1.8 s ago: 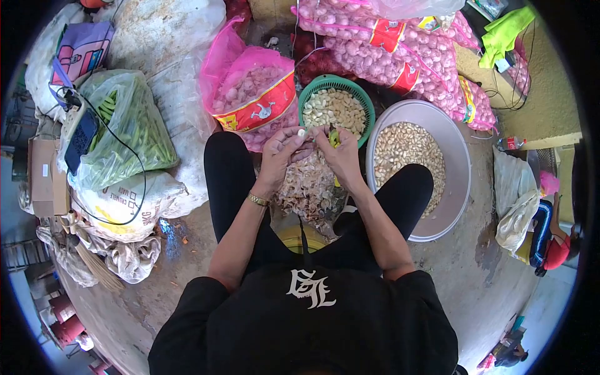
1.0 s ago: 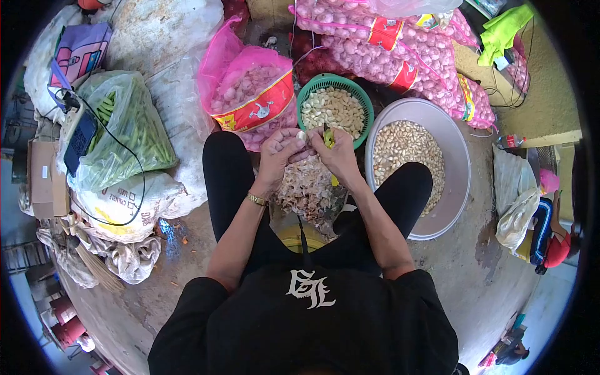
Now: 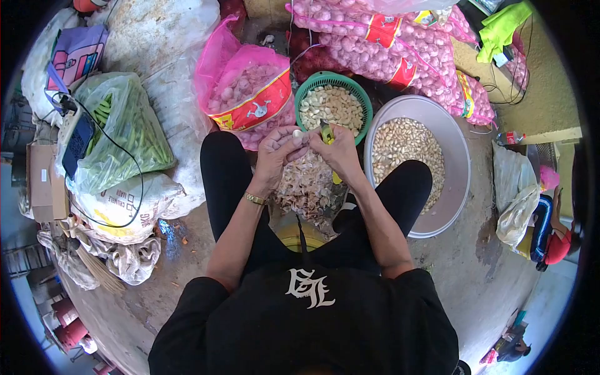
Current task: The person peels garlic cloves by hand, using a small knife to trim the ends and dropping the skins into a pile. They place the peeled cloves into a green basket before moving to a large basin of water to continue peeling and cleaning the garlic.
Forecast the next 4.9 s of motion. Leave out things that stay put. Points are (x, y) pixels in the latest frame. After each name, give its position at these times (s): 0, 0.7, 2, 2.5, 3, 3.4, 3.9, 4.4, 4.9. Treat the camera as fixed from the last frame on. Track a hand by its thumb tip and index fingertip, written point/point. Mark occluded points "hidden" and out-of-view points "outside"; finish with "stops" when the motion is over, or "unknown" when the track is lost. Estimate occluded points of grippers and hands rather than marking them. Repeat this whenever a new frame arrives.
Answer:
yellow utility knife: (328, 139) (341, 143) (426, 139) (402, 185) (415, 193) (414, 177) (408, 181) (400, 176) (413, 181)
left hand: (298, 138)/(298, 130) (299, 140)/(307, 134) (364, 123)/(367, 131) (403, 168)/(402, 169) (393, 166)/(394, 165) (393, 162)/(398, 159) (389, 168)/(392, 167) (393, 168)/(394, 167) (401, 162)/(399, 160)
right hand: (308, 139)/(315, 142) (324, 128)/(321, 132) (423, 122)/(413, 122) (400, 177)/(397, 180) (416, 184)/(414, 188) (412, 173)/(416, 175) (406, 178)/(410, 177) (397, 178)/(404, 174) (410, 175)/(412, 176)

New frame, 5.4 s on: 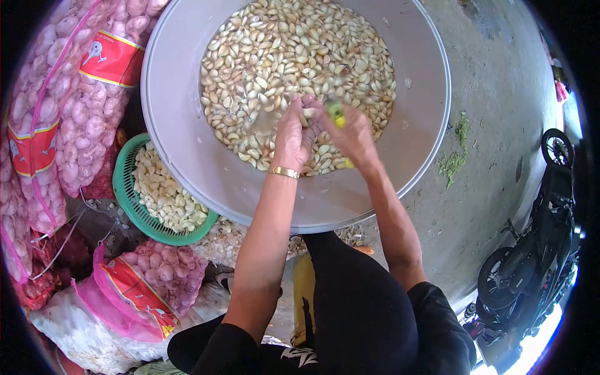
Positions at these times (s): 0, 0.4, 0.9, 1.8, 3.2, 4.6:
yellow utility knife: (340, 122) (364, 82) (374, 99) (373, 75) (377, 106) (338, 133)
handful of garlic cloves: (307, 113) (314, 120) (324, 116) (321, 117) (304, 139) (274, 141)
left hand: (296, 94)/(311, 98) (306, 104)/(318, 105) (317, 96)/(329, 100) (314, 97)/(320, 100) (292, 115)/(306, 119) (259, 119)/(270, 122)
right hand: (323, 112)/(326, 112) (361, 88)/(365, 78) (350, 96)/(353, 97) (358, 79)/(363, 74) (353, 102)/(358, 105) (320, 146)/(325, 135)

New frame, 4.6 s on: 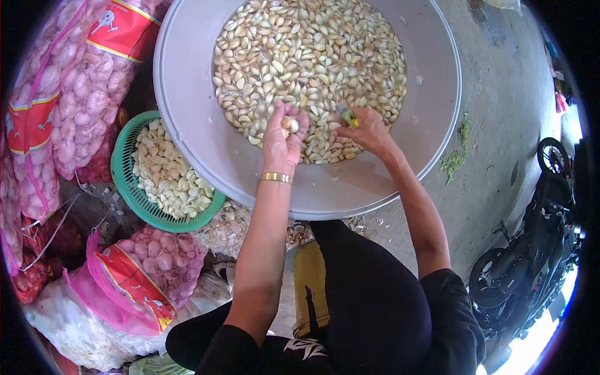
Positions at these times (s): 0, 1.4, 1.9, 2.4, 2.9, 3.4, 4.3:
yellow utility knife: (353, 122) (362, 131) (334, 127) (278, 83) (321, 115) (307, 139) (280, 76)
handful of garlic cloves: (290, 126) (282, 118) (296, 131) (276, 134) (270, 120) (278, 128) (286, 153)
left hand: (276, 102)/(286, 106) (287, 111)/(278, 100) (299, 112)/(295, 111) (267, 118)/(266, 115) (240, 110)/(257, 101) (263, 105)/(271, 103) (281, 131)/(280, 129)
right hand: (335, 133)/(339, 123) (338, 135)/(342, 133) (311, 123)/(313, 117) (274, 84)/(264, 72) (291, 121)/(298, 108) (285, 148)/(284, 128) (270, 83)/(271, 69)

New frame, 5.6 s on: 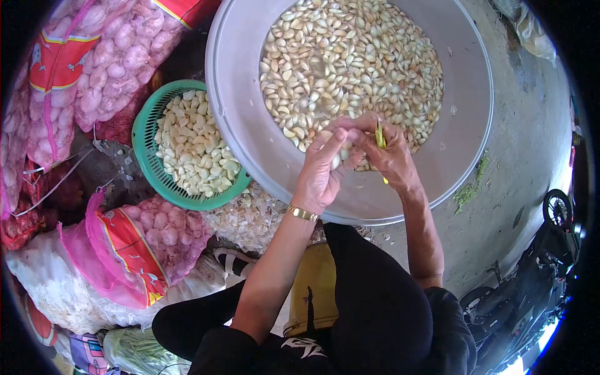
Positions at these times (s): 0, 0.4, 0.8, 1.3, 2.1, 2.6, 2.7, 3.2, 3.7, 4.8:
yellow utility knife: (382, 143) (324, 106) (360, 104) (412, 129) outside outside outside hidden hidden (172, 368)
handful of garlic cloves: (336, 150) (320, 163) (305, 189) (266, 259) outside outside (182, 373) (180, 367) (183, 374) (180, 363)
garlic clove: hidden hidden hidden hidden outside (177, 374) (177, 373) (176, 367) (174, 374) (162, 362)
left hand: (342, 130)/(347, 124) (324, 149)/(326, 143) (314, 167)/(313, 165) (295, 251)/(284, 240) outside outside/(173, 369) outside/(173, 367) (177, 374)/(170, 359) outside/(171, 368) (167, 366)/(159, 352)
right hand: (353, 130)/(351, 126) (322, 105)/(312, 95) (348, 97)/(350, 87) (370, 124)/(373, 124) outside outside/(183, 369) outside/(183, 368) outside/(184, 361) outside/(177, 369) (175, 373)/(175, 363)

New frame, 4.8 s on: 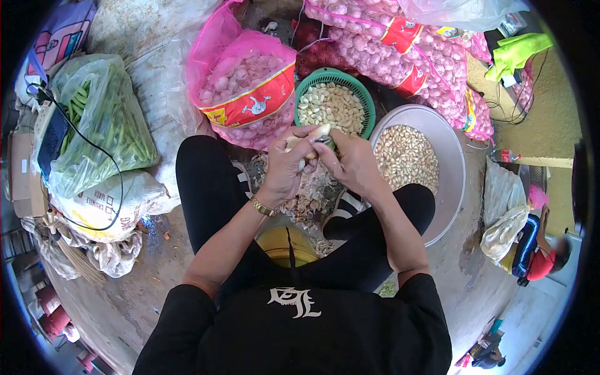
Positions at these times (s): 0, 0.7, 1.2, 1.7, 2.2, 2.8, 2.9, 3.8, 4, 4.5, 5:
yellow utility knife: (330, 142) (351, 150) (355, 148) (367, 156) (359, 153) (354, 152) (351, 151) (346, 148) (352, 146) (368, 129) (331, 156)
handful of garlic cloves: (296, 152) (299, 157) (301, 156) (284, 154) (283, 159) (294, 152) (294, 153) (289, 141) (281, 135) (281, 154) (269, 150)
garlic clove: (322, 131) (325, 141) (331, 138) (338, 140) (328, 140) (323, 138) (323, 139) (323, 134) (326, 133) (343, 118) hidden
left hand: (313, 137)/(316, 128) (314, 143)/(320, 133) (316, 145)/(317, 143) (301, 159)/(300, 148) (299, 165)/(300, 153) (314, 152)/(315, 142) (315, 152)/(315, 142) (311, 136)/(313, 136) (302, 128)/(306, 128) (305, 163)/(308, 146) (275, 125)/(284, 129)
right hand: (315, 147)/(329, 145) (327, 143)/(323, 138) (329, 141)/(329, 133) (342, 138)/(337, 138) (333, 142)/(325, 134) (329, 141)/(319, 129) (327, 140)/(320, 129) (317, 140)/(318, 136) (325, 140)/(326, 128) (350, 119)/(360, 104) (311, 164)/(312, 154)

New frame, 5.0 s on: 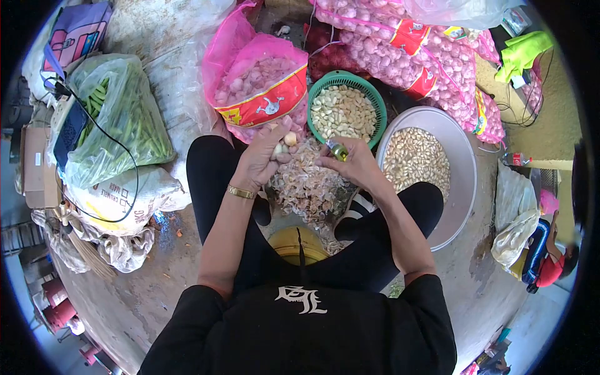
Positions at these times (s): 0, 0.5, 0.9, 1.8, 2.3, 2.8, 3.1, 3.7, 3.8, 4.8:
yellow utility knife: (341, 154) (345, 148) (346, 152) (345, 160) (357, 183) (363, 183) (365, 186) (355, 145) (355, 145) hidden
handful of garlic cloves: (281, 146) (291, 149) (296, 134) (295, 136) (302, 141) (301, 139) (301, 140) (293, 138) (295, 141) (299, 141)
garlic clove: (291, 139) (305, 140) (310, 136) (319, 130) (323, 135) stops
left hand: (287, 123)/(296, 127) (299, 122)/(309, 125) (315, 130)/(316, 125) (318, 135)/(317, 127) (322, 142)/(320, 134) (324, 139)/(326, 132) (322, 138)/(325, 131) (315, 137)/(318, 126) stops
right hand: (322, 161)/(323, 152) (318, 151)/(323, 145) (318, 139)/(318, 135) (341, 123)/(334, 140) (331, 127)/(326, 148) (334, 124)/(326, 150) (327, 133)/(323, 141) (328, 132)/(328, 128) (334, 126)/(330, 131) (326, 136)/(331, 140)

